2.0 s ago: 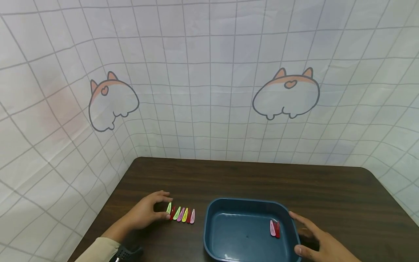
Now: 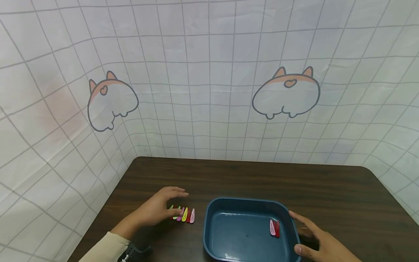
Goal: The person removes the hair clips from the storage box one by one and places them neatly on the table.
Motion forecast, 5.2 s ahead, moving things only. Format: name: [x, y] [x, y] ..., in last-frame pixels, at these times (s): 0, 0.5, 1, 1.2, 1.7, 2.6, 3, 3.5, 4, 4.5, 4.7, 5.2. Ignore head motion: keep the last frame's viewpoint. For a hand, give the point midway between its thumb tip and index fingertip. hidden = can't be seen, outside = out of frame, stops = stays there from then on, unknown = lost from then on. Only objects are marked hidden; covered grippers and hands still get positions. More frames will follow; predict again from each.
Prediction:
left hand: [186, 201] [203, 201] [219, 205] [223, 207] [234, 210] [254, 215] [260, 218] [265, 221] [272, 225] [271, 224] [272, 228] [275, 238]

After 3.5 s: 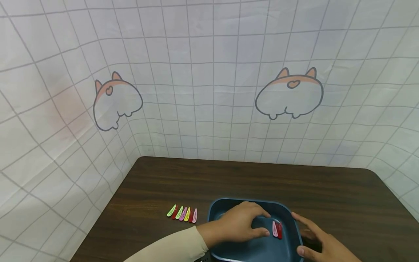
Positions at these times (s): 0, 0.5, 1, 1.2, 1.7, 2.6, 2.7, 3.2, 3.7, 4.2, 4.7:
left hand: [267, 221] [274, 225] [274, 225] [275, 229] [278, 239] [274, 242] [274, 240] [271, 228] [269, 229] stops

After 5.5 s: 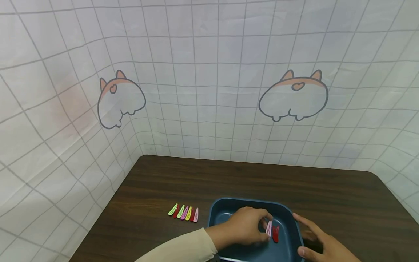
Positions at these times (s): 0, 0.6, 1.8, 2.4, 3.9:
light pink hair clip: [269, 229] [259, 218] [232, 214] [218, 210] [188, 208]
left hand: [268, 225] [259, 215] [233, 211] [219, 206] [190, 204]

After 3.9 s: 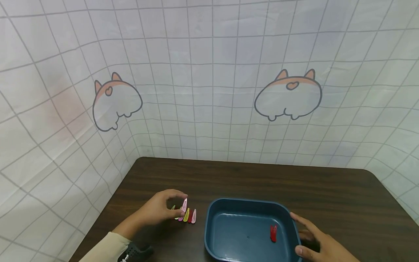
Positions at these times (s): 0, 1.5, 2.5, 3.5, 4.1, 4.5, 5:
light pink hair clip: [185, 205] [166, 208] stops
left hand: [187, 202] [169, 205] [170, 206] [179, 197] [197, 197] [209, 200] [222, 207]

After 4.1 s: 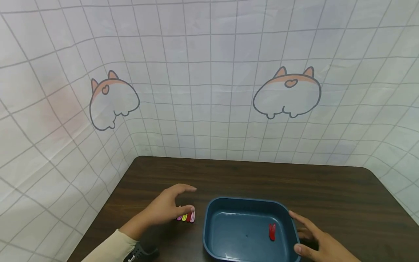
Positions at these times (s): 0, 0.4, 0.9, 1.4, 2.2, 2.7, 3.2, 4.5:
left hand: [195, 196] [208, 200] [221, 206] [231, 209] [247, 216] [255, 219] [263, 224] [271, 231]

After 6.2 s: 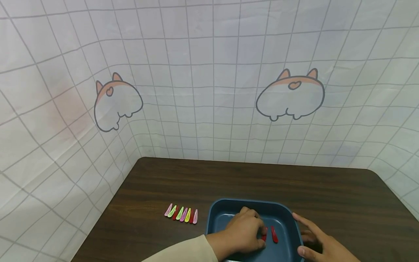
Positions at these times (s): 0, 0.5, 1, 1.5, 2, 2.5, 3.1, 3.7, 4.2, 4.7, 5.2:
red hair clip: [264, 237] [264, 234] [265, 235] [264, 235] [261, 227] [259, 221] [248, 215] [231, 212] [215, 207] [203, 203] [193, 200]
left hand: [264, 236] [265, 229] [267, 231] [265, 232] [262, 224] [260, 218] [249, 213] [233, 209] [218, 204] [205, 199] [197, 197]

